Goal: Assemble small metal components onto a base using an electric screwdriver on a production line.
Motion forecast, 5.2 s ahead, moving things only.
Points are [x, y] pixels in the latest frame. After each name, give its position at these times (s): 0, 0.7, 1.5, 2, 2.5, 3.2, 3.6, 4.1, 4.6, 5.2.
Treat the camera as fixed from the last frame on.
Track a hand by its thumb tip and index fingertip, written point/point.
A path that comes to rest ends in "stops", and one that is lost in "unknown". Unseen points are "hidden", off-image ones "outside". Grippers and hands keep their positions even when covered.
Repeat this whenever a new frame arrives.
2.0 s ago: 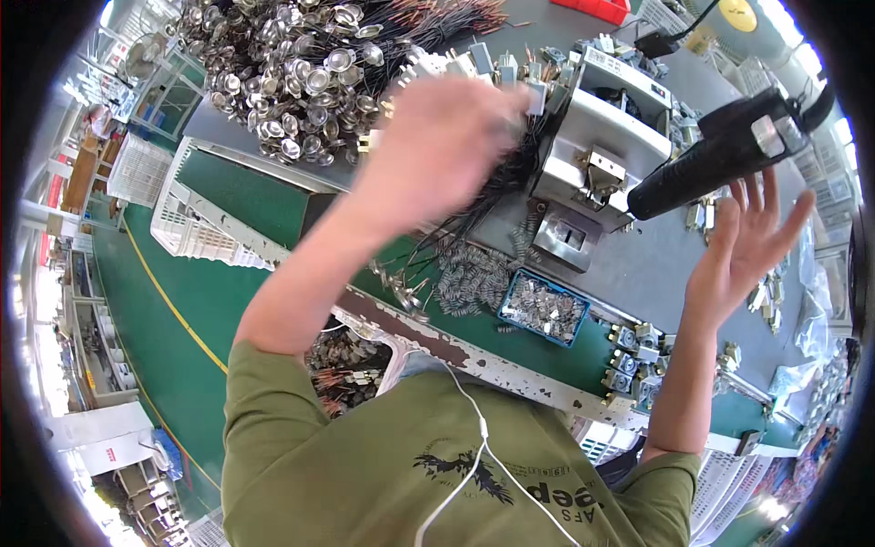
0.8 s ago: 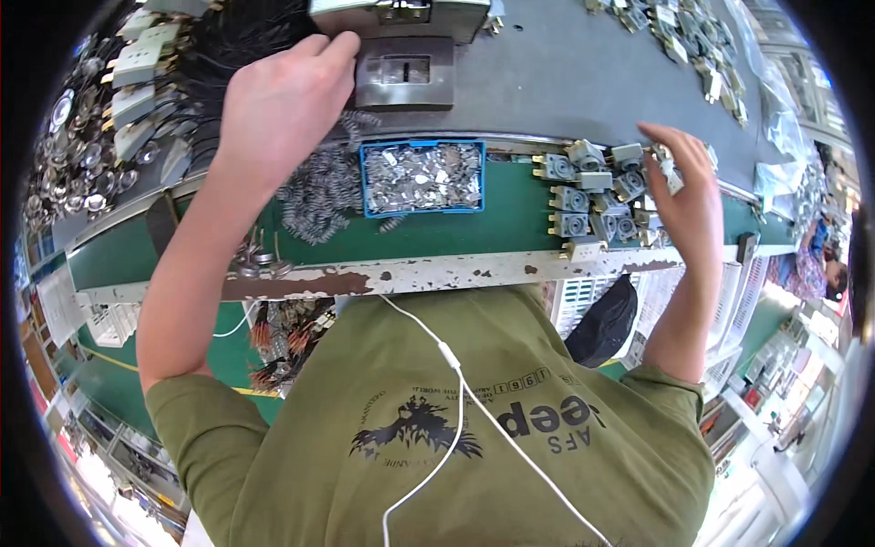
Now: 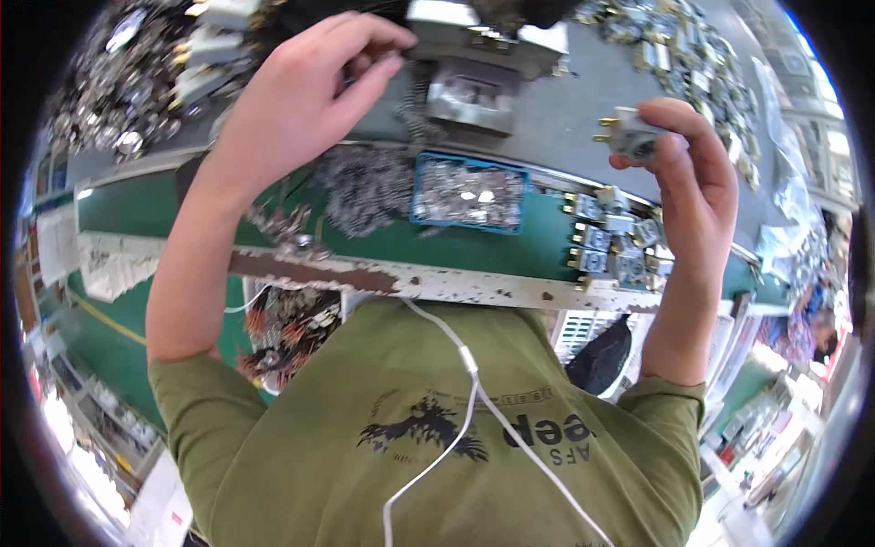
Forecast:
grey thermostat base with brass terminals: [634, 137] [481, 88] [486, 93] stops
round metal capsule with black-sleeved tube: hidden hidden [498, 217] hidden hidden [554, 163] [556, 130] [540, 110] [570, 81] [526, 111]
left hand: [386, 63]/[403, 39] [351, 78]/[352, 62] [356, 92]/[364, 60] [448, 104]/[466, 97] [480, 91]/[488, 73] [457, 156]/[473, 125] [453, 125]/[459, 113] [447, 114]/[455, 100] [479, 132]/[493, 113] [474, 131]/[444, 113]
right hand: [655, 140]/[639, 103] [504, 106]/[488, 79] [444, 210]/[435, 191] [526, 157]/[516, 121] [501, 169]/[496, 144] [538, 187]/[541, 140] [549, 142]/[537, 110] [549, 112]/[529, 86] [596, 91]/[560, 57] [521, 140]/[526, 89]

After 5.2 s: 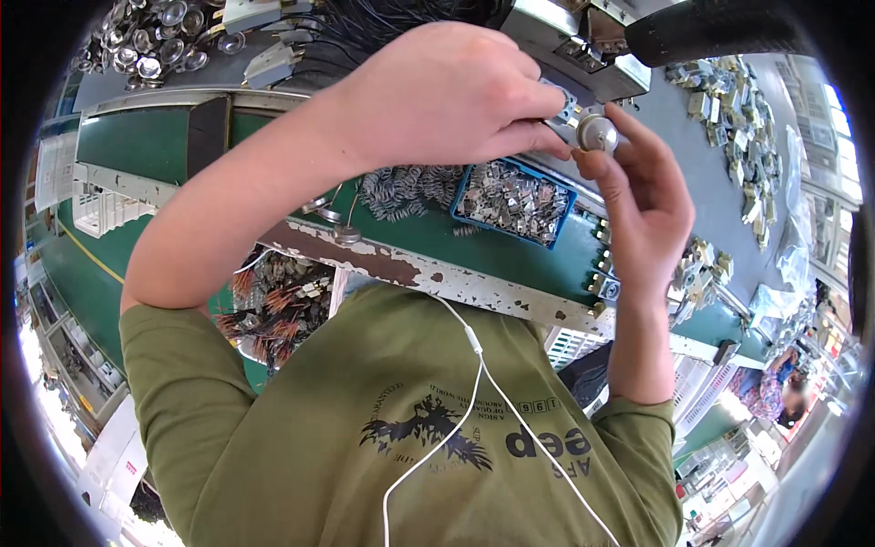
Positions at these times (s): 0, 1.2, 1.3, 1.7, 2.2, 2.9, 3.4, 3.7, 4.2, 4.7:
black electric screwdriver: [718, 30] [718, 30] [729, 41] [771, 88] [769, 49] [745, 5] [769, 104] [744, 89] [724, 85] [694, 82]
round metal capsule with black-sleeved tube: [596, 134] [552, 101] [549, 99] [549, 102] [553, 105] [558, 106] [560, 103] [554, 101] stops
left hand: [539, 139]/[512, 112] [528, 106]/[556, 90] [525, 106]/[550, 91] [518, 101]/[545, 90] [508, 104]/[556, 91] [513, 95]/[553, 94] [523, 104]/[554, 90] [528, 109]/[554, 89] [534, 97]/[555, 78] [524, 107]/[552, 92]

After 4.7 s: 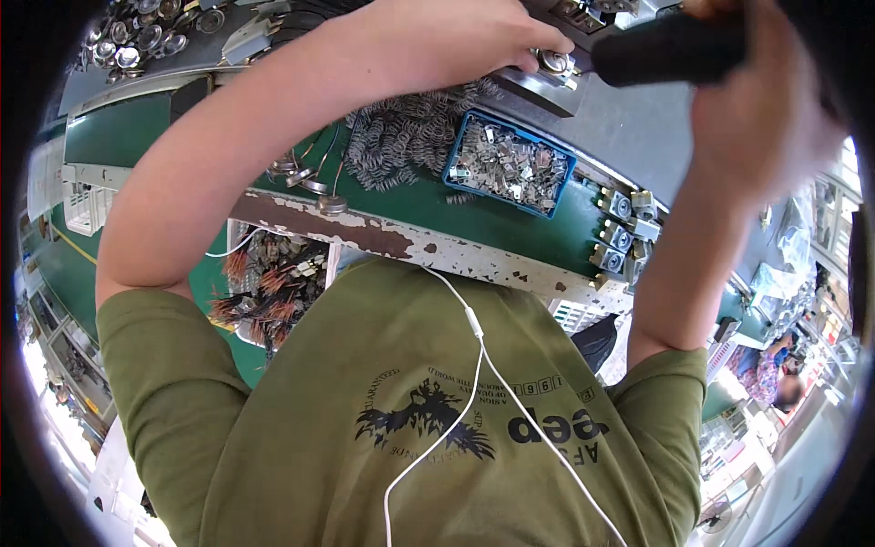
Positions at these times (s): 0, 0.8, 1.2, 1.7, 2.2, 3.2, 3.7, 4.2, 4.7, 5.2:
black electric screwdriver: [704, 52] [789, 57] hidden hidden [773, 32] outside outside [787, 53] [761, 26] [761, 26]
grey thermostat base with brass terminals: [554, 66] [554, 66] [554, 66] [554, 66] [554, 66] [554, 66] [554, 66] [552, 87] outside hidden
round metal capsule with black-sleeved tube: [552, 60] [558, 62] [558, 62] [558, 62] [558, 62] [558, 62] [558, 62] [547, 80] hidden hidden
left hand: [523, 68]/[553, 54] [531, 182]/[538, 173] [535, 172]/[542, 165] [522, 172]/[537, 163] [521, 65]/[519, 56] [524, 64]/[516, 39] [525, 70]/[513, 46] [514, 102]/[540, 78] unknown

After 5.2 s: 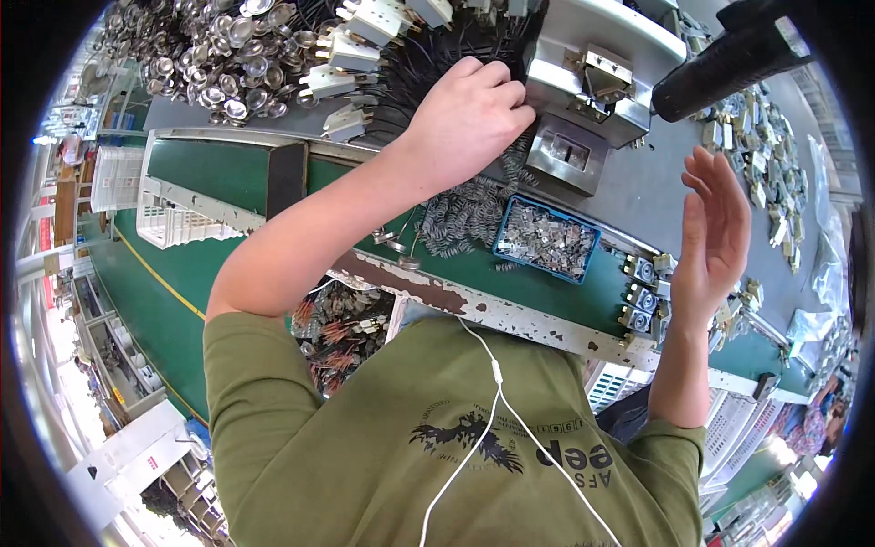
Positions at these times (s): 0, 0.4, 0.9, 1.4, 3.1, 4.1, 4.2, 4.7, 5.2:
grey thermostat base with brass terminals: hidden hidden [742, 245] [611, 171] [574, 148] stops
round metal capsule with black-sleeved tube: hidden hidden hidden hidden hidden [620, 242] [622, 241] [630, 201] [608, 179]
left hand: [510, 125]/[511, 121] [490, 117]/[510, 106] [500, 134]/[518, 111] [489, 99]/[499, 77] [513, 105]/[512, 89] [565, 153]/[564, 141] [564, 153]/[564, 140] [555, 187]/[556, 166] [557, 170]/[564, 154]
right hand: [701, 201]/[724, 156] [765, 275]/[773, 255] [734, 258]/[758, 246] [618, 197]/[625, 177] [582, 230]/[570, 226] [597, 257]/[623, 200] [600, 256]/[624, 203] [616, 213]/[620, 174] [620, 182]/[598, 151]

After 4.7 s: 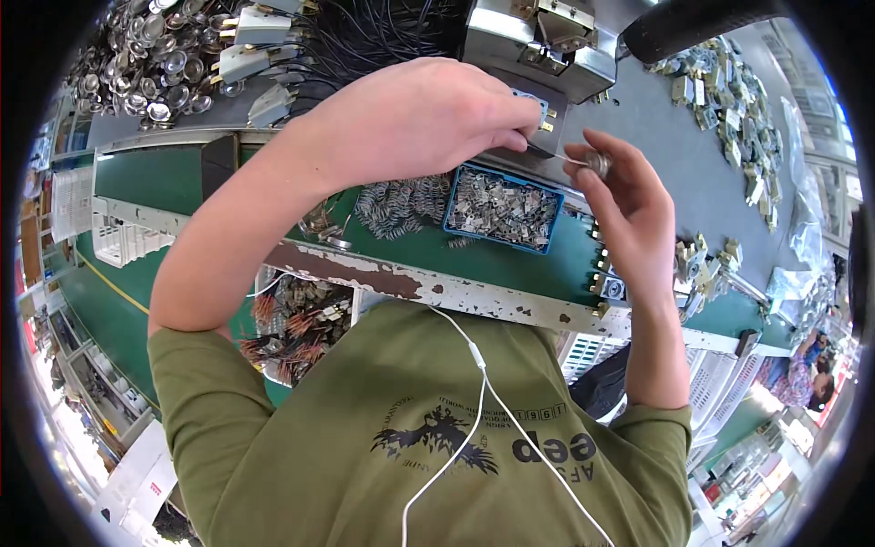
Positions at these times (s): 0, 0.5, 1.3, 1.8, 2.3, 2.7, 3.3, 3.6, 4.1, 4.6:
black electric screwdriver: [697, 19] [697, 19] [697, 19] [697, 19] [697, 19] [697, 19] [700, 19] [745, 70] [718, 21] [727, 19]
round metal capsule with black-sleeved tube: [597, 164] [571, 141] [586, 125] [554, 153] [509, 188] [542, 108] [522, 107] [521, 105] [527, 110] [527, 111]
left hand: [508, 154]/[508, 130] [509, 135]/[517, 115] [507, 150]/[496, 137] [500, 168]/[481, 142] [478, 195]/[498, 161] [511, 130]/[537, 95] [499, 123]/[519, 98] [500, 118]/[520, 91] [494, 113]/[520, 99] [489, 112]/[515, 100]
right hand: [581, 178]/[584, 135] [585, 143]/[557, 110] [616, 124]/[585, 104] [548, 172]/[548, 125] [550, 169]/[559, 111] [564, 153]/[575, 94] unknown

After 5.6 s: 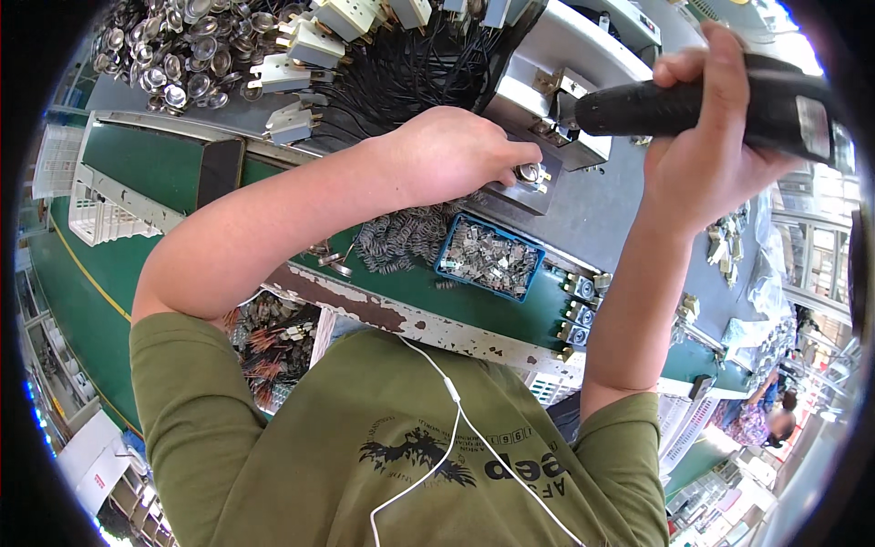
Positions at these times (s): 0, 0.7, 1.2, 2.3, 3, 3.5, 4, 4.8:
black electric screwdriver: [711, 109] [716, 113] [712, 140] [672, 143] [682, 166] [720, 145] [714, 114] [660, 57]
left hand: [499, 179]/[529, 159] [501, 180]/[530, 159] [493, 173]/[525, 158] [505, 185]/[515, 162] [496, 232]/[501, 227] [496, 258]/[498, 254] [494, 263]/[505, 259] [494, 243]/[499, 234]
right hand: [705, 41]/[760, 52] [708, 38]/[768, 63] [739, 80]/[744, 73] [671, 87]/[672, 88] [724, 154]/[725, 153] [773, 84]/[777, 90] [722, 45]/[752, 69] unknown

